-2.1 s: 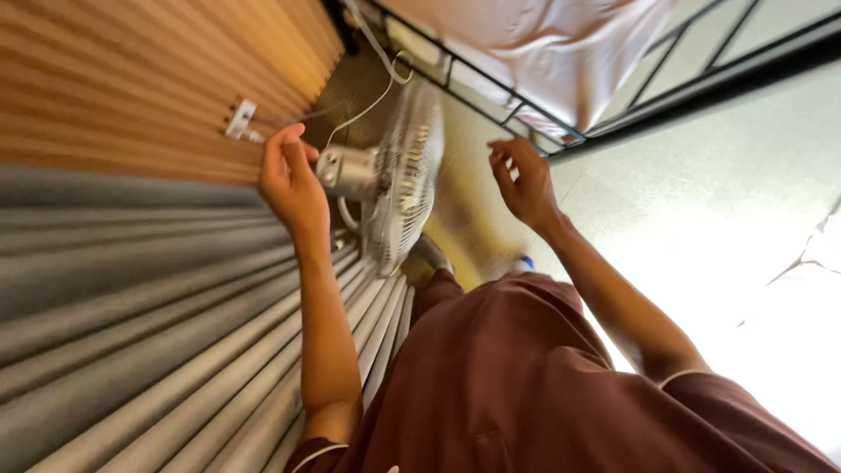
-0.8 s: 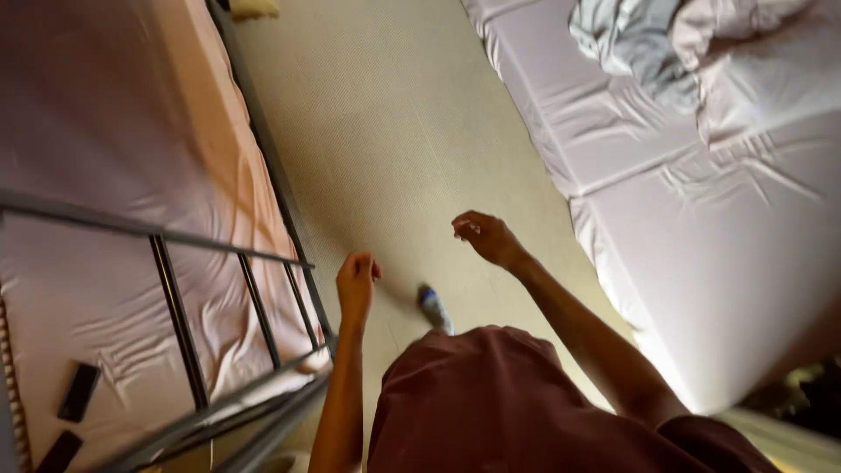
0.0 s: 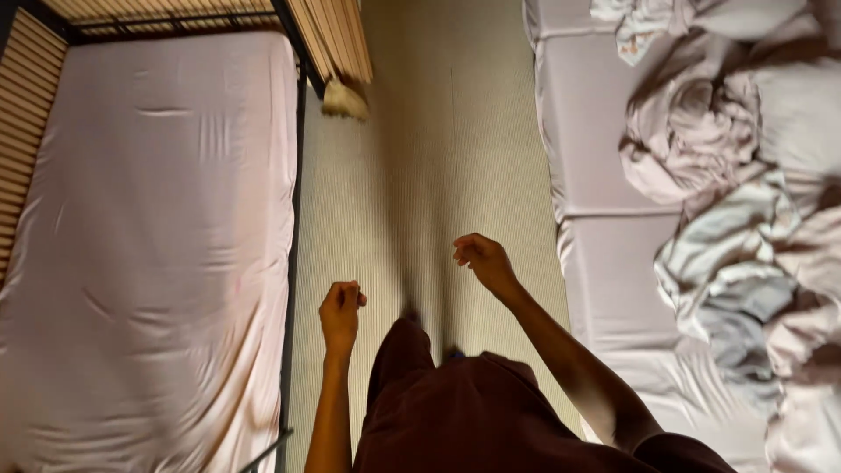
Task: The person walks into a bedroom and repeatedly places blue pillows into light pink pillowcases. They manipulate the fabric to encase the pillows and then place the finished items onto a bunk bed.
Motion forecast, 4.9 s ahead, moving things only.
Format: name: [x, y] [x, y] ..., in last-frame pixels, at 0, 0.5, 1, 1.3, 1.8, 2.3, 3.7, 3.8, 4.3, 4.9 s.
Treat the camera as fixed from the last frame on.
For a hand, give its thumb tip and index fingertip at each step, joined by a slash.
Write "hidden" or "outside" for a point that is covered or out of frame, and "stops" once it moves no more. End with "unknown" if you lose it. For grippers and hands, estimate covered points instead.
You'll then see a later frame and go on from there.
left hand: [354, 282]/[361, 291] [407, 59]/[409, 62] outside outside outside outside outside outside outside outside
right hand: [462, 246]/[454, 245] [467, 62]/[462, 65] outside outside outside outside outside outside outside outside

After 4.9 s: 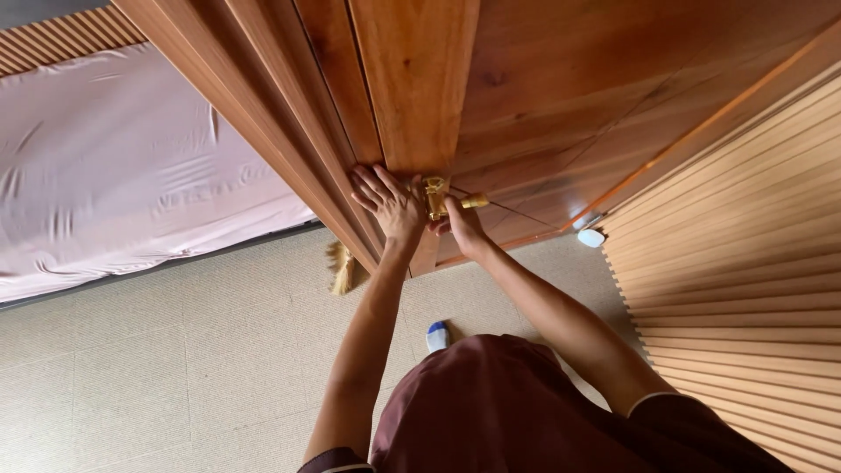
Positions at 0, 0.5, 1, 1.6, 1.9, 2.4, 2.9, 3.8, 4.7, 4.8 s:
wooden door with brass handle: [552, 112] [563, 93] [526, 127] [520, 221] stops
left hand: [420, 176]/[375, 163] [418, 171]/[377, 157] [390, 245]/[369, 224] outside outside outside outside outside outside outside
right hand: [437, 197]/[432, 209] [437, 186]/[431, 203] [438, 171]/[423, 191] outside outside outside outside outside outside outside

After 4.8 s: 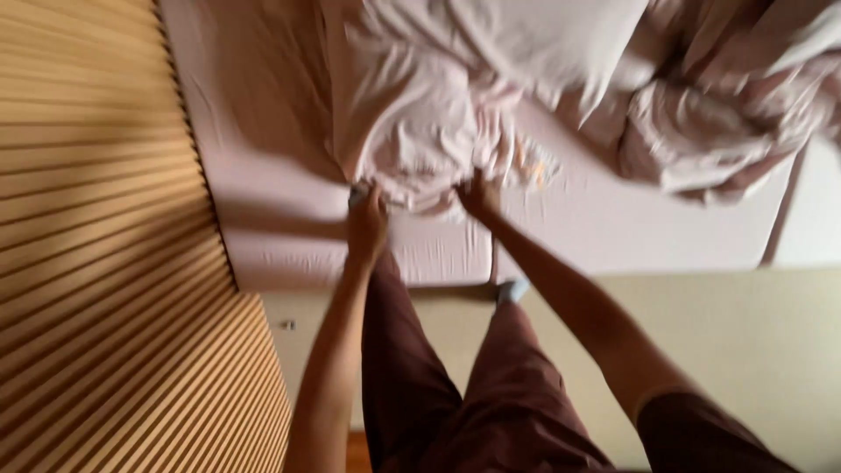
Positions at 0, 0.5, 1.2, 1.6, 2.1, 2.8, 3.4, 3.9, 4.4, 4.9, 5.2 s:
light pink pillowcase: [401, 116] [403, 99] [427, 276] [597, 472] outside outside outside outside outside outside outside
blue printed pillow: hidden hidden hidden [545, 469] outside outside outside outside outside outside outside
left hand: [380, 197]/[381, 181] [355, 171]/[352, 152] [332, 271]/[273, 248] [544, 418]/[552, 373] outside outside outside outside outside outside outside
right hand: [457, 185]/[476, 168] [447, 109]/[454, 124] [559, 289]/[539, 303] outside outside outside outside outside outside outside outside

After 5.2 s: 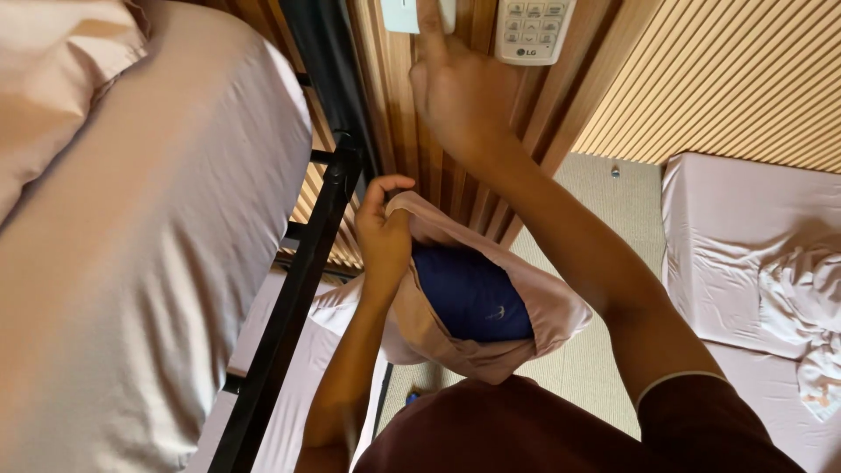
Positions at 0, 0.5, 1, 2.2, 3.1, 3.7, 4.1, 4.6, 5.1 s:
light pink pillowcase: [444, 335] [443, 326] [437, 335] [436, 323] [606, 324] [656, 341] [698, 333] [782, 310] outside
blue printed pillow: [469, 294] [482, 283] [471, 293] [463, 294] [559, 341] [729, 344] [746, 351] outside outside
left hand: [400, 217]/[412, 185] [406, 228]/[420, 195] [395, 220]/[404, 191] [414, 228]/[426, 215] [468, 289]/[470, 299] [698, 284]/[690, 288] [769, 259]/[747, 258] [780, 255]/[757, 246] outside
right hand: [423, 49]/outside [398, 39]/outside [394, 51]/outside [460, 264]/[453, 256] [632, 235]/[612, 234] [663, 317]/[718, 302] [727, 334]/[760, 345] outside outside

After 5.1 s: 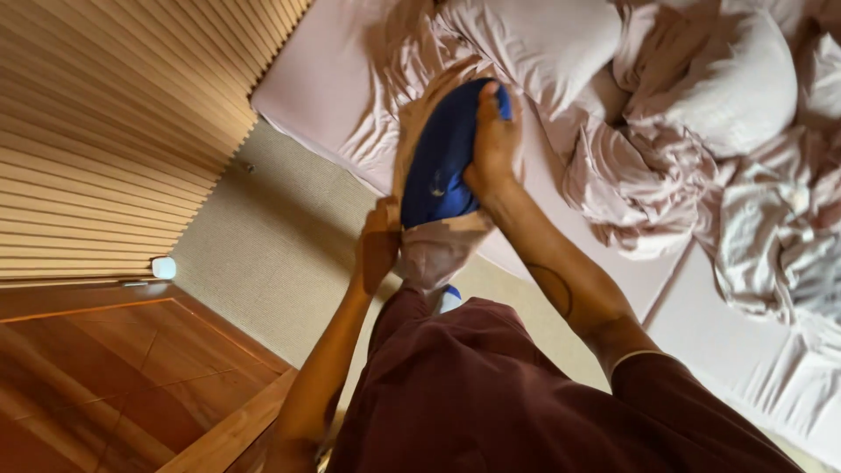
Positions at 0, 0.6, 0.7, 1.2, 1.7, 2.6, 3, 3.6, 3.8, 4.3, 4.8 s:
light pink pillowcase: [440, 236] [324, 83] [306, 95] [280, 341] outside outside outside outside outside outside outside
blue printed pillow: [447, 155] [356, 102] [340, 115] [331, 344] outside outside outside outside outside outside outside
left hand: [399, 224]/[396, 201] [314, 172]/[315, 168] [307, 188]/[306, 185] [340, 397]/[337, 384] outside outside outside outside outside outside outside
right hand: [491, 88]/[487, 87] [388, 45]/[384, 72] [358, 57]/[362, 86] [287, 242]/[308, 248] outside unknown

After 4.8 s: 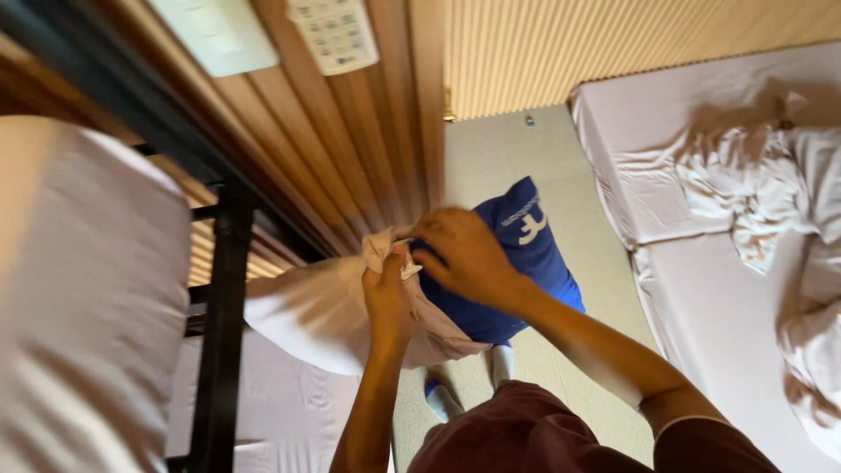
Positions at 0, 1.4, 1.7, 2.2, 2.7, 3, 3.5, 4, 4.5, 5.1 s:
light pink pillowcase: [348, 313] [543, 200] [556, 143] [623, 115] [677, 87] [707, 93] [730, 26] outside outside [758, 24]
blue printed pillow: [497, 269] [752, 221] [736, 141] [822, 87] outside outside outside [839, 64] [787, 106] [806, 156]
left hand: [400, 247]/[402, 243] [528, 194]/[519, 186] [518, 121]/[517, 117] [632, 54]/[629, 60] [691, 16]/[684, 27] [727, 6]/[708, 13] [733, 29]/[708, 35] outside/[757, 6] outside outside/[780, 9]
right hand: [427, 256]/[420, 228] [719, 197]/[751, 213] [736, 140]/[771, 164] outside outside outside outside outside outside [840, 150]/[810, 170]

